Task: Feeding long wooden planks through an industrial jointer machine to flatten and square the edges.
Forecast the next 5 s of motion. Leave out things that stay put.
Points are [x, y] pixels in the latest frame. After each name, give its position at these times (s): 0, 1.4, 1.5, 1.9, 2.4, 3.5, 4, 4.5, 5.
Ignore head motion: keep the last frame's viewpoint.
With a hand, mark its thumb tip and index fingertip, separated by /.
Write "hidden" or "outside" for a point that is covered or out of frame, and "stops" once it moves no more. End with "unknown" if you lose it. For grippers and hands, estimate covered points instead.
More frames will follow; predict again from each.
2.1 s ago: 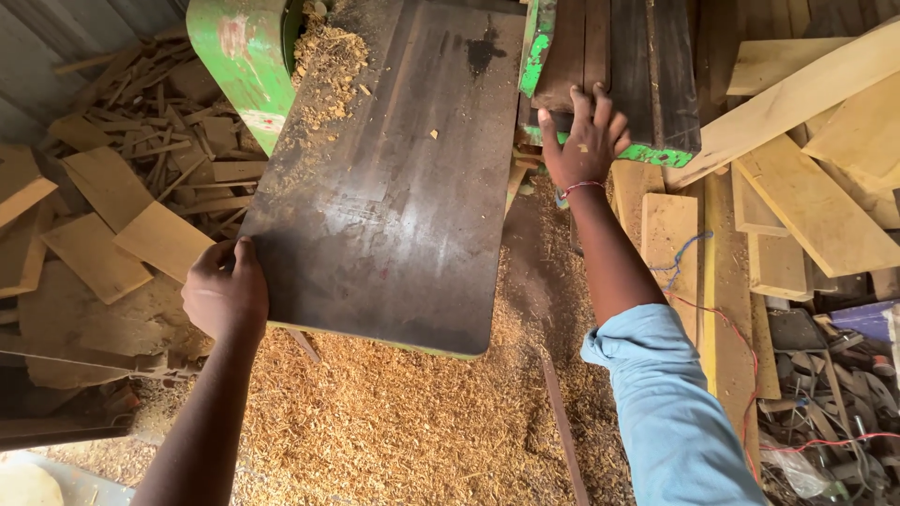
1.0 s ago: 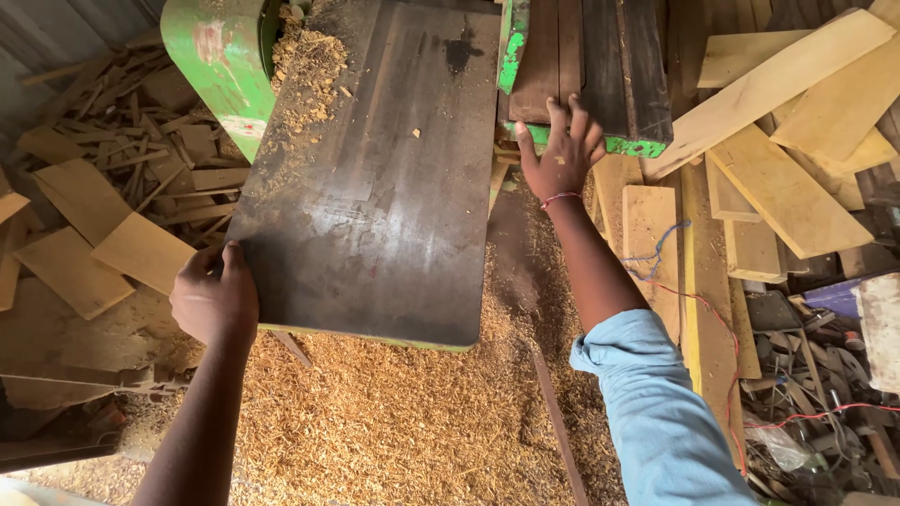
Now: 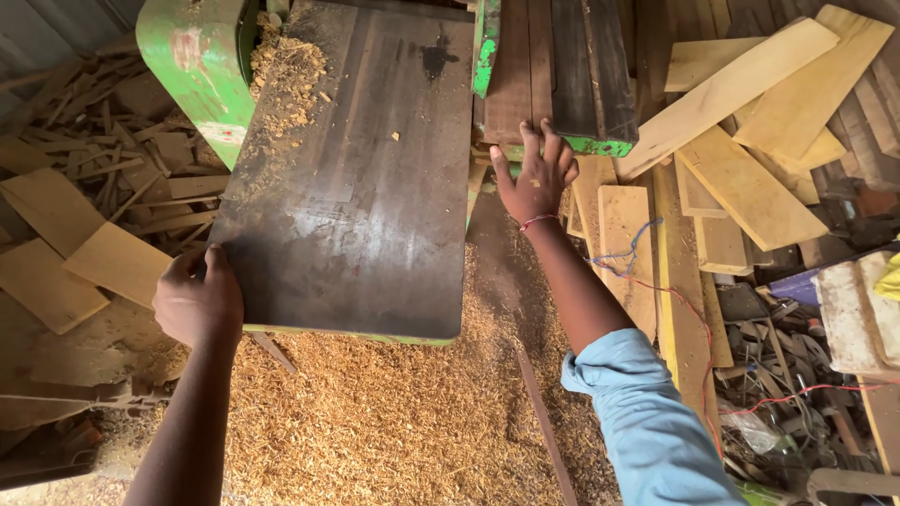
wide reddish-brown plank: [510, 70] [509, 83] [508, 85] [508, 90] [507, 88] [511, 125] [504, 128] [502, 137] [500, 141]
narrow reddish-brown wood strip: [541, 63] [539, 73] [538, 76] [539, 83] [538, 81] [544, 118] [537, 124] [535, 135] [534, 138]
left hand: [212, 249]/[204, 251] [221, 254]/[214, 263] [221, 255]/[214, 262] [221, 252]/[212, 261] [223, 256]/[211, 262] [227, 238]/[216, 250] [222, 233]/[208, 254] [222, 227]/[210, 252] [220, 219]/[203, 243]
right hand: [494, 151]/[524, 125] [530, 113]/[531, 118] [530, 115]/[530, 116] [529, 129]/[526, 132] [524, 115]/[535, 127] [530, 147]/[527, 147] [525, 162]/[522, 169] [522, 181]/[522, 191] [522, 193]/[516, 205]

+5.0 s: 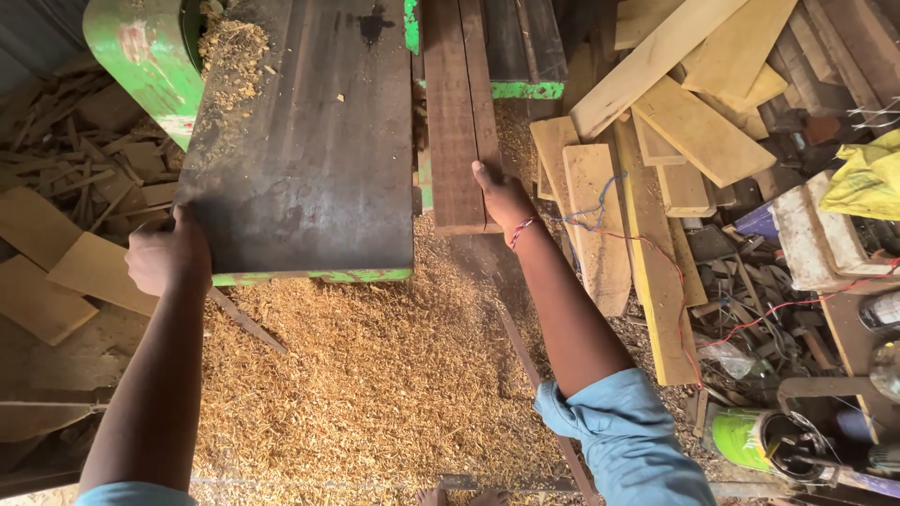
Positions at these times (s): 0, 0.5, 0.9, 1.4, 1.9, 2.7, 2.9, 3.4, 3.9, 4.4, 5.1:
wide reddish-brown plank: [450, 115] [448, 123] [446, 139] [442, 161] [442, 166] [448, 167] [447, 166] [447, 170] [444, 174] [451, 177] [450, 182]
narrow reddish-brown wood strip: [482, 110] [480, 119] [476, 135] [476, 159] [473, 164] [479, 163] [479, 162] [482, 167] [477, 167] [484, 169] [486, 176]
left hand: [183, 209]/[169, 233] [178, 200]/[169, 223] [181, 202]/[167, 220] [177, 196]/[171, 216] [182, 197]/[160, 202] [469, 269]/[437, 276] [468, 279]/[443, 281] [470, 281]/[449, 288] [469, 287]/[448, 296] [472, 289]/[452, 292] [475, 295]/[454, 303]
right hand: [474, 164]/[474, 178] [471, 180]/[468, 195] [471, 212]/[468, 235] [471, 240]/[464, 256] [472, 259]/[464, 276] [482, 273]/[473, 283] [484, 277]/[475, 292] [490, 279]/[481, 276] [489, 281]/[478, 295] [495, 287]/[480, 297] [501, 293]/[485, 294]

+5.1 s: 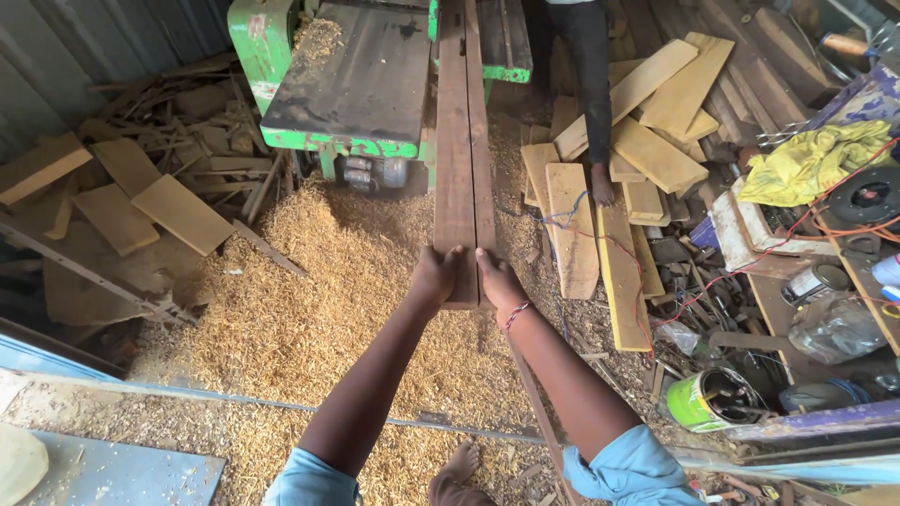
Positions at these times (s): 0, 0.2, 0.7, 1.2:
left hand: [458, 248]/[443, 258] [460, 249]/[443, 259] [462, 254]/[449, 266] [462, 264]/[450, 276]
right hand: [479, 250]/[469, 254] [481, 249]/[471, 255] [483, 257]/[472, 262] [486, 267]/[477, 271]

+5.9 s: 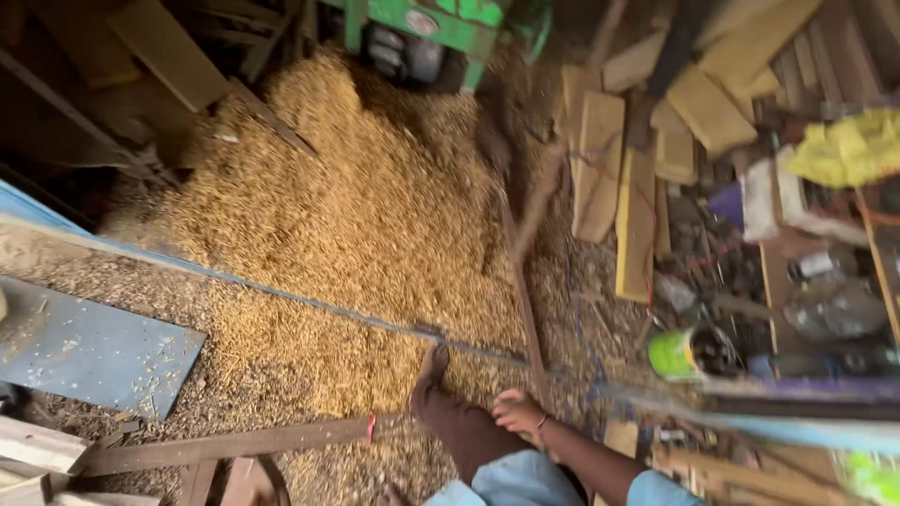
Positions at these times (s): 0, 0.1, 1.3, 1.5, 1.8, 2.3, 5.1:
wide reddish-brown plank: [242, 485] [241, 457] [116, 413] stops
pale plank with dark streaks: hidden hidden [87, 394] [87, 394] [87, 394] [87, 394] outside
left hand: [255, 493]/[261, 480] [250, 455]/[257, 445] [395, 450]/[398, 475] [363, 435]/[375, 449] [295, 422]/[282, 460] [228, 435]/[215, 467] [310, 104]/[317, 99]
right hand: [498, 403]/[499, 397] [504, 398]/[503, 392] [366, 264]/[368, 263] [323, 266]/[326, 262] [269, 329]/[272, 322] [78, 448]/[58, 435] unknown

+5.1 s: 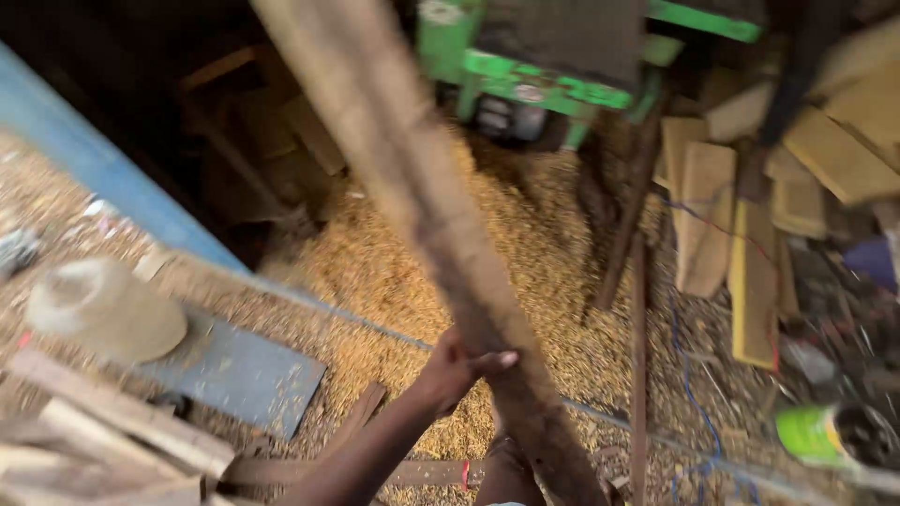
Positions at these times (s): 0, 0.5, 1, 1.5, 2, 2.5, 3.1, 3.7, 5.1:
pale plank with dark streaks: [429, 211] [770, 179] [768, 93] [839, 6] outside outside stops
left hand: [510, 359]/[506, 333] [736, 293]/[709, 285] [741, 161]/[716, 177] [659, 108]/[640, 112] [529, 159]/[511, 146] [459, 201]/[446, 184] outside outside outside

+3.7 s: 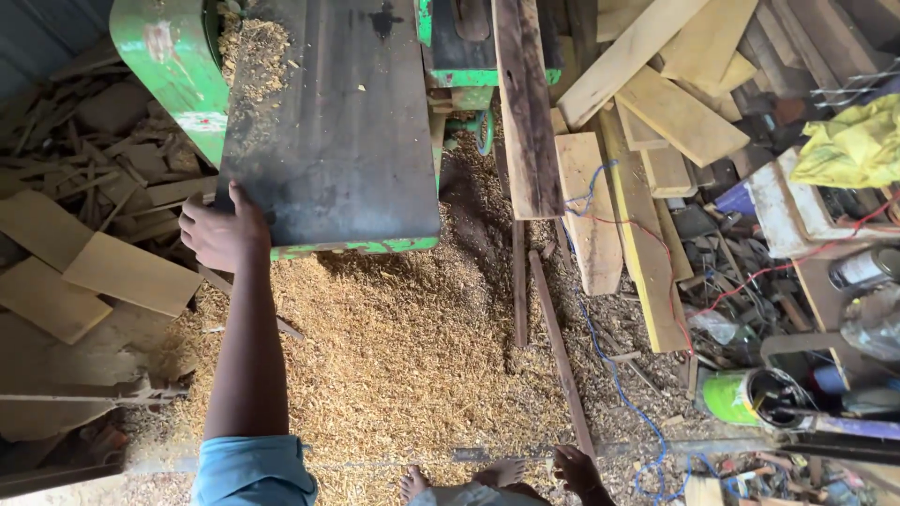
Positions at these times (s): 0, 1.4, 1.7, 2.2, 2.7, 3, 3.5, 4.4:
left hand: [234, 184]/[195, 201] [215, 187]/[202, 202] [218, 187]/[207, 201] [222, 187]/[209, 197] [219, 180]/[209, 189] [226, 177]/[212, 183] [232, 175]/[216, 183] [225, 176]/[209, 184]
right hand: [554, 450]/[552, 448] [555, 430]/[553, 425] [561, 452]/[555, 442] [557, 443]/[559, 437] [506, 309]/[507, 277] [499, 330]/[501, 310] [536, 428]/[545, 420] [528, 426]/[536, 413]

